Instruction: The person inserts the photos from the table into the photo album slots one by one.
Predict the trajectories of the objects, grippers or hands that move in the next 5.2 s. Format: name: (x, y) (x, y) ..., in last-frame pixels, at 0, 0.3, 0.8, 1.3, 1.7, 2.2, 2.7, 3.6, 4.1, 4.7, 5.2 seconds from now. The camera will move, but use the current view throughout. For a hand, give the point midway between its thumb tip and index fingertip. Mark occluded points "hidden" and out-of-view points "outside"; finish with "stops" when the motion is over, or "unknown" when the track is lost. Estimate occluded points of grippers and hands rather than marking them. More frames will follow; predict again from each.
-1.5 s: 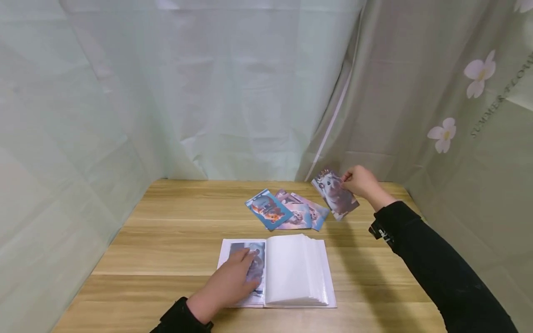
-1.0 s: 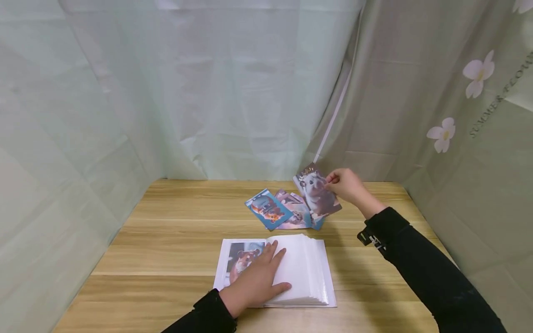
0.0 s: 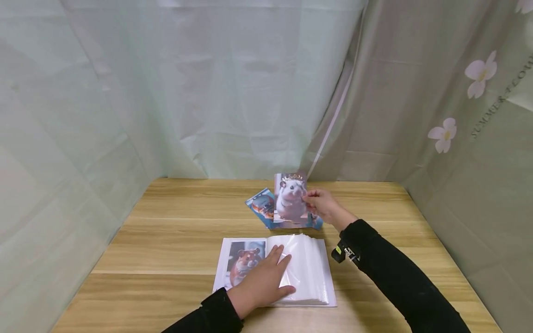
photo of crowned white hamster: (291, 198) (286, 199) (285, 207) (290, 211) (292, 211) (292, 211) (291, 213) (286, 214) (286, 218) (285, 222) (286, 226)
right hand: (295, 198) (290, 202) (288, 210) (293, 214) (296, 215) (296, 215) (296, 216) (291, 215) (291, 218) (291, 223) (292, 226)

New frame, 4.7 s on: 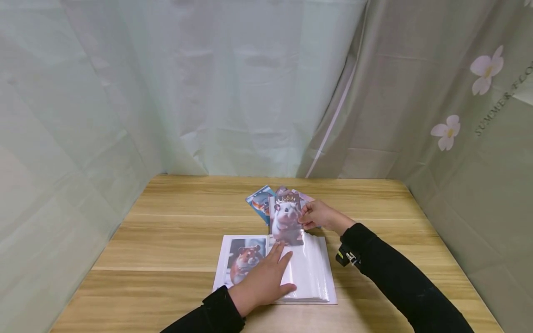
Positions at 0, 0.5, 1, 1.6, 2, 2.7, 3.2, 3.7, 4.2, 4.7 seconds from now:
photo of crowned white hamster: (286, 220) (286, 224) (287, 225) (287, 226) (287, 226) (286, 229) (286, 235) (287, 241) stops
right hand: (292, 221) (292, 223) (291, 216) (288, 206) (285, 204) (285, 207) (284, 212) (284, 217) stops

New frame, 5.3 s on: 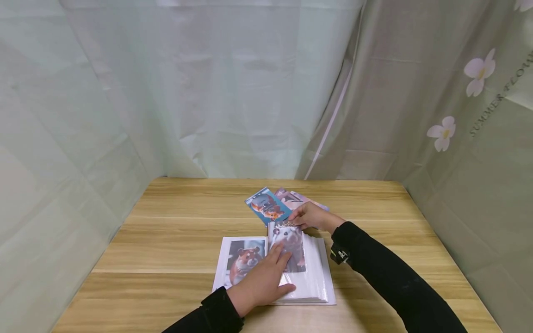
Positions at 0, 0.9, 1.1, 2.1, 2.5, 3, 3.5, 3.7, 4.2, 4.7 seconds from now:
photo of crowned white hamster: (286, 247) (287, 253) (287, 254) (287, 254) (287, 257) (288, 262) stops
right hand: (283, 223) (282, 227) (282, 228) (275, 228) (275, 230) (275, 233) stops

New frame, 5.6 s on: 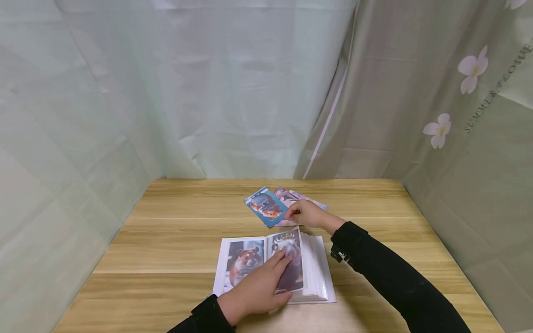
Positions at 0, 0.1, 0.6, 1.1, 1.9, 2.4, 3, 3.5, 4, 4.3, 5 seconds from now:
photo of crowned white hamster: (285, 261) (284, 261) (274, 253) hidden hidden hidden hidden hidden hidden hidden hidden
pink and blue kitten photo: (291, 211) (291, 211) (291, 211) (291, 211) (291, 211) (291, 211) (291, 211) (291, 211) (292, 210) (293, 211) (302, 203)
left hand: (283, 276) (283, 274) (273, 263) (246, 260) (225, 272) (227, 279) (229, 284) (230, 284) (229, 284) (230, 284) (233, 279)
right hand: (279, 220) (281, 218) (291, 212) (294, 211) (298, 215) (300, 214) (302, 199) (304, 211) (298, 213) (298, 210) (310, 196)

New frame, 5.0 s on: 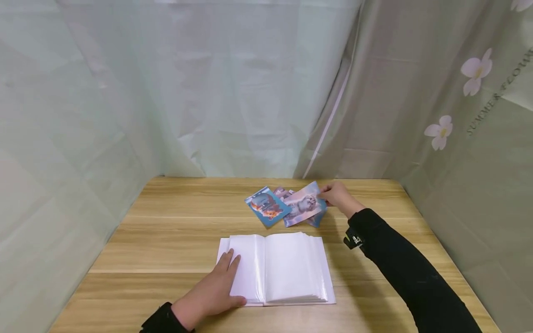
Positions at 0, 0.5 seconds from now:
pink and blue kitten photo: (303, 203) (318, 191)
right hand: (310, 196) (324, 181)

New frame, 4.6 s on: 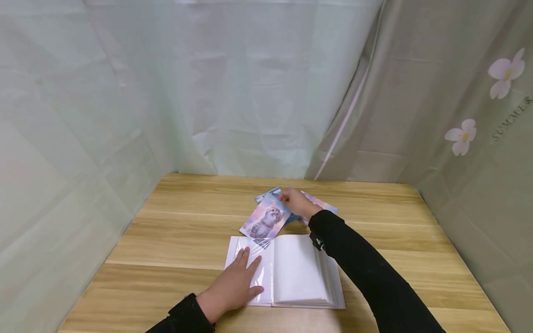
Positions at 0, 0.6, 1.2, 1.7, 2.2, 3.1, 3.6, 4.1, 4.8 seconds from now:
pink and blue kitten photo: (266, 220) (262, 220) (261, 223) (258, 232) (257, 240) (255, 254) (255, 258) stops
right hand: (271, 203) (264, 199) (259, 200) (252, 206) (250, 214) (246, 228) (246, 230) stops

